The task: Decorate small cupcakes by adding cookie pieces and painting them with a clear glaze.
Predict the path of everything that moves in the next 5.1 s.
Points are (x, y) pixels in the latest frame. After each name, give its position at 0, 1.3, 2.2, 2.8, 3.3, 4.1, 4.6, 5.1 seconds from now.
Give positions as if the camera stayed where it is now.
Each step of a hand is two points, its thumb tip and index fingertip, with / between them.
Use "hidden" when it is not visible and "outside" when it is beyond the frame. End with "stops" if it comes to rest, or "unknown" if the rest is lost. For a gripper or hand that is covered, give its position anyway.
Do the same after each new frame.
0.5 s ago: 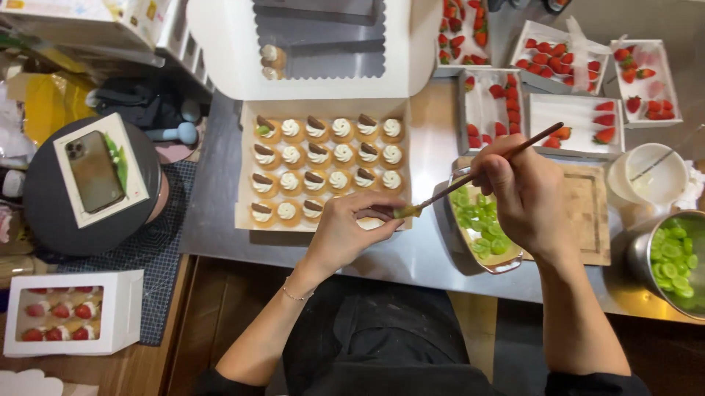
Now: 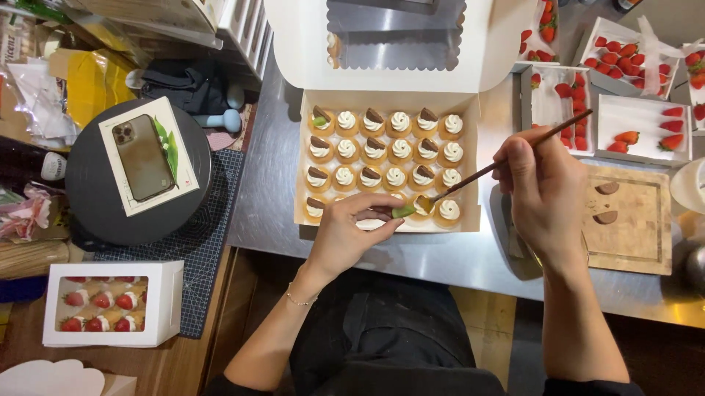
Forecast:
wooden-handled glaze brush: (504, 160) (556, 212) outside (694, 195) (556, 182) (525, 216) (543, 222) (701, 294)
green grape slice: (403, 210) (314, 153) (306, 154) stops
green grape slice: hidden hidden hidden (533, 210) (449, 224) (300, 180) (298, 183) (304, 185)
left hand: (398, 223)/(401, 201) (313, 159)/(309, 155) (521, 202)/(529, 201) (536, 219)/(539, 201) (447, 237)/(448, 213) (299, 187)/(294, 180) (298, 189)/(293, 186) (311, 182)/(303, 176)
right hand: (517, 141)/(506, 156) (600, 212)/(570, 224) outside outside (568, 162)/(554, 178) (560, 207)/(536, 221) (587, 222)/(559, 234) outside

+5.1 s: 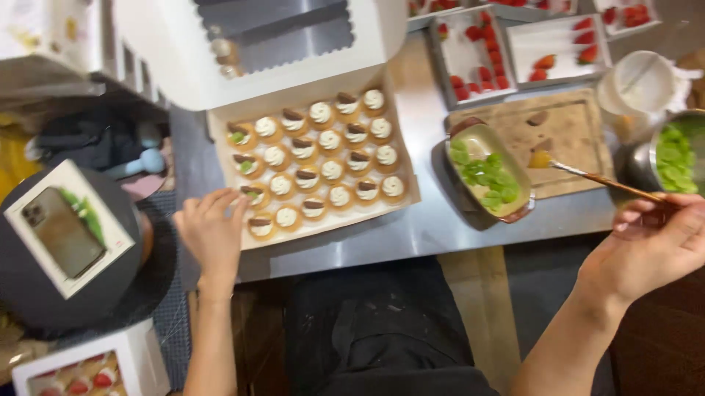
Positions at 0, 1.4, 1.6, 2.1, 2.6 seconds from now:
wooden-handled glaze brush: (622, 187) (677, 171) (672, 190) (660, 181) (450, 185)
green grape slice: hidden hidden hidden (525, 193) (387, 253)
left hand: (248, 198)/(238, 194) (500, 189)/(501, 176) (504, 189)/(504, 178) (529, 201)/(527, 187) (386, 263)/(380, 239)
right hand: (692, 207)/(651, 214) outside/(692, 169) outside/(688, 189) outside/(700, 184) (458, 163)/(450, 175)

